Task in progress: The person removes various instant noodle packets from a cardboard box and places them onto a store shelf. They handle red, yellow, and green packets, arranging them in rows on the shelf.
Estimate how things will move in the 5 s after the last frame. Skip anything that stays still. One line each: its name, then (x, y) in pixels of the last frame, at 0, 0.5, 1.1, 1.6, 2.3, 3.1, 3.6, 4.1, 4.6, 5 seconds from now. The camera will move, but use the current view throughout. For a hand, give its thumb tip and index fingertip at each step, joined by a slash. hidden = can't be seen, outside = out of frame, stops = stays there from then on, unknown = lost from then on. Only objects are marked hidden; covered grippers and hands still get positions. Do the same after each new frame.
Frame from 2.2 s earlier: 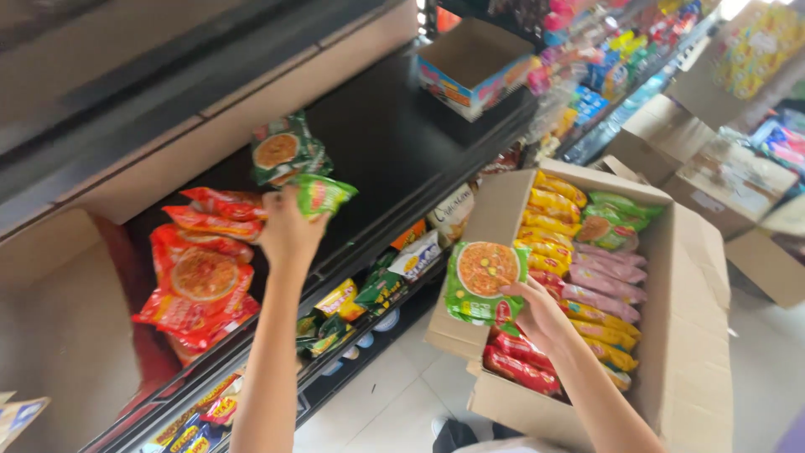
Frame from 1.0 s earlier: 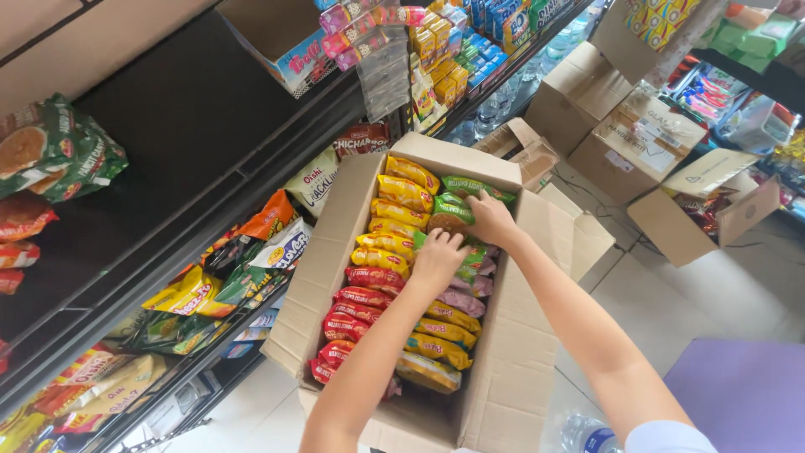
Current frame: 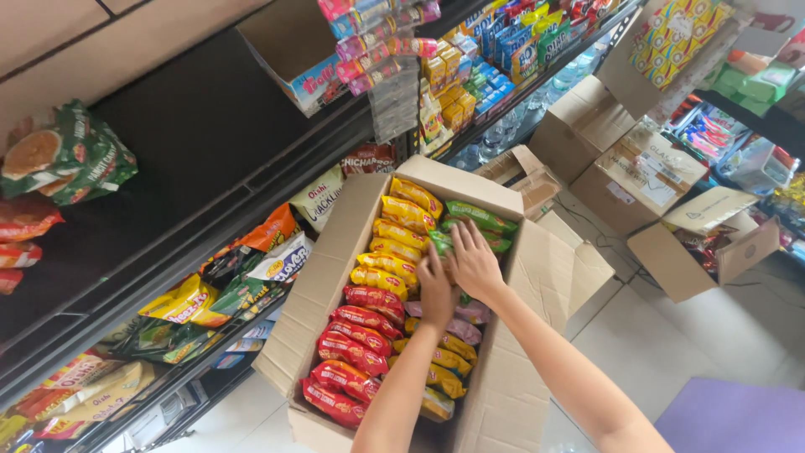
light green noodle packet: (468, 230) (460, 237) (455, 259) stops
light green noodle packet: (445, 247) (454, 267) (445, 279) stops
dark green noodle packet: (40, 154) (40, 154) (40, 154) (40, 154) (94, 207) (195, 328) (176, 342) (245, 360) (284, 377) (396, 341)
dark green noodle packet: (82, 170) (82, 170) (82, 170) (82, 170) (82, 170) (98, 181) (87, 224) (123, 226) outside (165, 336)
dark green noodle packet: (113, 171) (113, 171) (113, 171) (113, 171) hidden hidden hidden (149, 248) (97, 223) (97, 223)
left hand: (460, 279)/(428, 244) (468, 285)/(426, 245) (202, 305)/(204, 290) (78, 231)/(63, 217) (106, 237)/(76, 215) (145, 190)/(150, 185) (123, 259)/(123, 215) (145, 235)/(96, 210) outside (138, 338)/(172, 312)
right hand: (447, 252)/(456, 224) (457, 255)/(482, 223) (280, 271)/(277, 252) (110, 183)/(119, 184) (139, 192)/(150, 192) (257, 323)/(264, 300) (227, 353)/(231, 313) (292, 340)/(284, 331) (326, 358)/(310, 349) (422, 361)/(428, 335)

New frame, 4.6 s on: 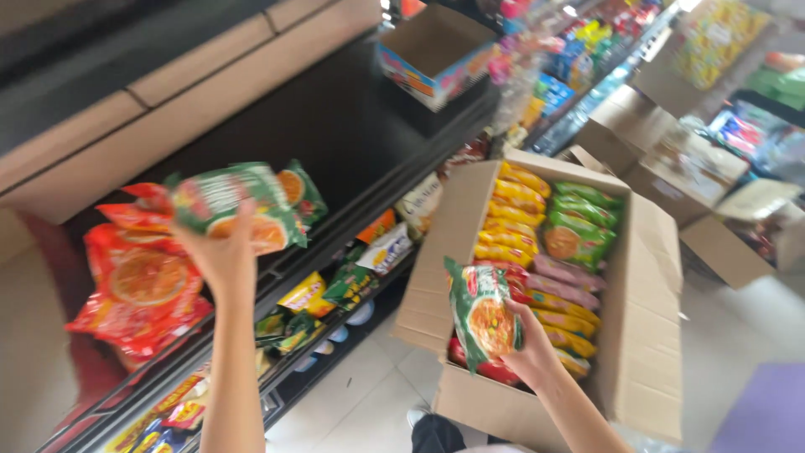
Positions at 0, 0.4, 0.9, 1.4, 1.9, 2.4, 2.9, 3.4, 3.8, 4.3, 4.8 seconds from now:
dark green noodle packet: (484, 317) (573, 283) (597, 265) (600, 282) (582, 244) (582, 241) (596, 244) (602, 242) (583, 243) (588, 254) (588, 254)
dark green noodle packet: (239, 210) (394, 281) (586, 308) (621, 312) (620, 292) (607, 285) (593, 276) (591, 271) (582, 271) (576, 277) (576, 277)
left hand: (251, 207)/(193, 200) (367, 286)/(377, 269) (579, 316)/(550, 290) (612, 339)/(595, 305) (601, 308)/(601, 282) (581, 287)/(596, 265) (599, 299)/(547, 269) (586, 292)/(544, 257) (586, 288)/(544, 258) (584, 311)/(572, 293) (371, 384)/(367, 374)
right hand: (510, 302)/(486, 300) (593, 303)/(588, 283) (627, 277)/(603, 266) (599, 299)/(580, 283) (574, 245)/(574, 227) (576, 251)/(572, 234) (582, 248)/(596, 214) (590, 258)/(587, 243) (571, 260)/(570, 235) (548, 248)/(553, 215) (381, 251)/(372, 235)

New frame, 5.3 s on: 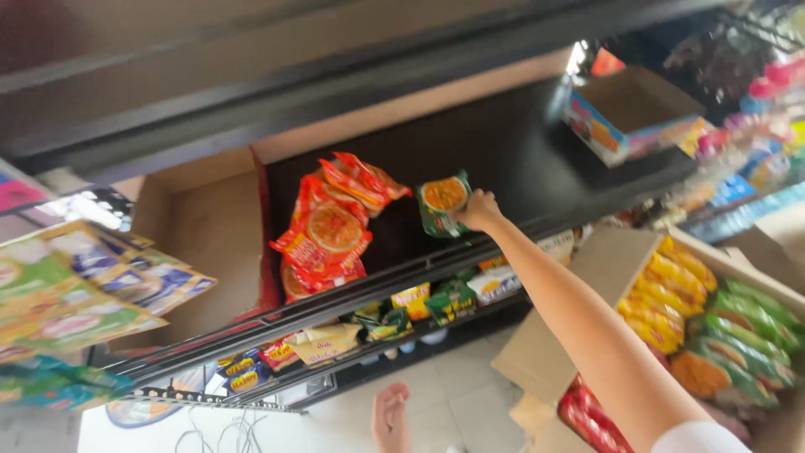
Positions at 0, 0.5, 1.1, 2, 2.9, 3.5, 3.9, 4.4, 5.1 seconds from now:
dark green noodle packet: (444, 204) (437, 199) (504, 265) (538, 375) (704, 376) (751, 378) stops
orange-red noodle packet: (326, 235) (326, 235) (328, 222) (474, 373) (630, 438) (701, 411) (702, 379) (690, 375) (739, 412)
left hand: (401, 399)/(398, 390) (368, 330)/(369, 321) (354, 236)/(313, 200) (477, 363)/(457, 339) (648, 433)/(625, 393) (724, 421)/(701, 387) (691, 413)/(693, 406) (674, 412)/(679, 405) (512, 337)/(514, 330)
right hand: (448, 218)/(479, 196) (438, 217)/(468, 187) (523, 276)/(535, 255) (567, 378)/(558, 357) (722, 387)/(734, 362) (750, 423)/(744, 386) (729, 387)/(735, 359) (712, 374)/(724, 351) (599, 385)/(585, 364)

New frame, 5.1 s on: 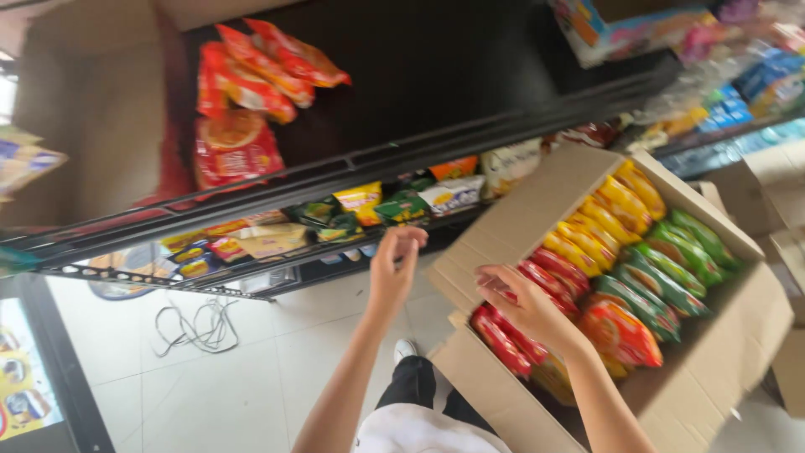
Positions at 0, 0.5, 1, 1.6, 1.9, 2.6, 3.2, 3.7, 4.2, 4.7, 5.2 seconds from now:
red noodle packet: (237, 147) (246, 138) (227, 134) (206, 131) (214, 127) (556, 369) (610, 404) (582, 372) (600, 372) (640, 346) (631, 364)
orange-red noodle packet: (265, 67) (265, 67) (272, 68) (308, 95) (460, 207) (590, 382) (644, 382) (650, 360) (617, 345) (635, 374) (630, 335)
left hand: (415, 243)/(418, 237) (257, 138)/(194, 119) (253, 154)/(195, 125) (239, 144)/(166, 139) (235, 138)/(168, 133) (544, 380)/(541, 314) (600, 412)/(578, 350) (574, 381)/(549, 343) (566, 372)/(537, 332) (610, 372)/(630, 362) (594, 355)/(628, 327)
right hand: (483, 293)/(478, 275) (354, 220)/(348, 208) (267, 112)/(264, 69) (324, 94)/(334, 69) (498, 195)/(478, 187) (608, 349)/(568, 332) (661, 411)/(631, 366) (668, 382)/(646, 344) (619, 354)/(624, 329) (635, 358)/(634, 336) (622, 385)/(639, 343)

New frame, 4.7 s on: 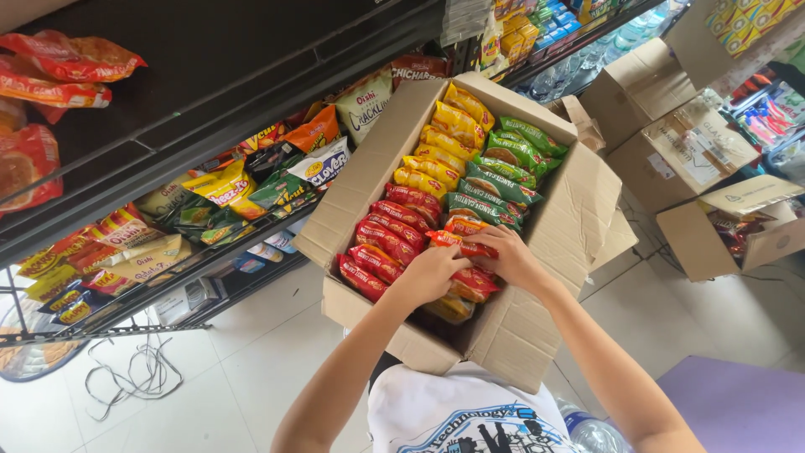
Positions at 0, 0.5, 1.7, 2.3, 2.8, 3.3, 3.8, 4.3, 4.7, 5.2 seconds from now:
red noodle packet: (462, 247) (459, 265) (477, 287) stops
orange-red noodle packet: (472, 274) (462, 240) (488, 265) stops
orange-red noodle packet: (53, 88) (53, 88) (53, 88) (105, 95) (184, 113) (305, 192) (312, 180) (328, 199) (331, 232) (343, 259)
orange-red noodle packet: (76, 57) (76, 57) (76, 57) (76, 57) (76, 57) (190, 100) (227, 121) (257, 123) (223, 89) (240, 275)
orange-red noodle packet: hidden hidden hidden outside outside outside (73, 82) (142, 105) stops
left hand: (453, 280)/(467, 265) (446, 270)/(460, 234) (157, 249)/(143, 228) (94, 293)/(88, 276) (46, 130)/(43, 113) (205, 114)/(151, 71) (197, 120)/(178, 102) (258, 116)/(239, 78) (234, 99)/(197, 54) (234, 274)/(245, 209)
right hand: (471, 260)/(465, 240) (465, 287)/(467, 245) (235, 254)/(226, 232) (88, 120)/(66, 64) (159, 122)/(178, 116) (313, 204)/(321, 185) (326, 194)/(327, 179) (332, 215)/(307, 210) (339, 235)/(301, 235) (331, 260)/(301, 255)

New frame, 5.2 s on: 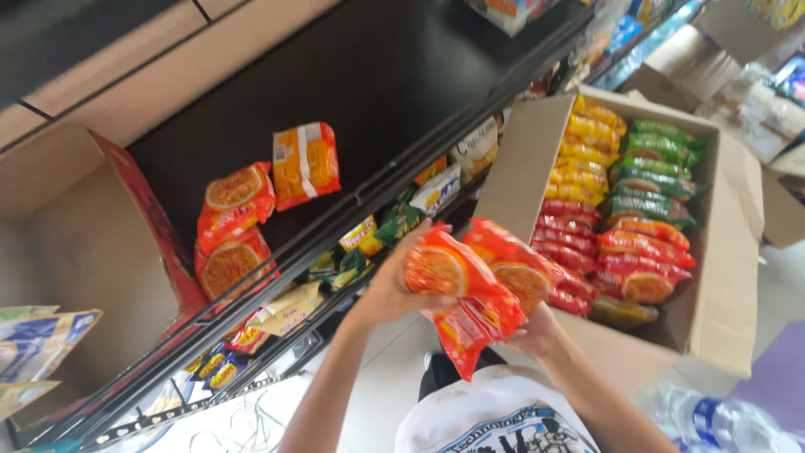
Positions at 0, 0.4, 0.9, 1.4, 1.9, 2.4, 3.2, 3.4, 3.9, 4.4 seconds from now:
orange-red noodle packet: (513, 267) (494, 308) (569, 279) (615, 297) (583, 304) (639, 315) (639, 315) (639, 315) hidden hidden
orange-red noodle packet: (458, 294) (448, 319) (539, 334) (566, 307) (568, 294) (646, 287) (652, 279) (646, 275) (648, 313) hidden
orange-red noodle packet: (235, 203) (235, 203) (235, 203) (235, 203) (235, 203) (235, 203) (235, 203) (235, 203) (235, 203) (259, 201)
left hand: (445, 296)/(434, 234) (444, 323)/(432, 284) (519, 334)/(497, 307) (527, 320)/(513, 303) (531, 329)/(512, 315) (596, 311)/(572, 286) (595, 283)/(594, 258) (592, 280)/(578, 247) (363, 273)/(355, 259) (277, 232)/(252, 191)
right hand: (501, 270)/(470, 272) (521, 305)/(485, 313) (584, 318)/(582, 288) (629, 314)/(620, 281) (596, 316)/(580, 316) (683, 293)/(661, 242) (650, 295)/(657, 260) (625, 281)/(622, 251) (473, 307)/(460, 288) (349, 178)/(321, 166)

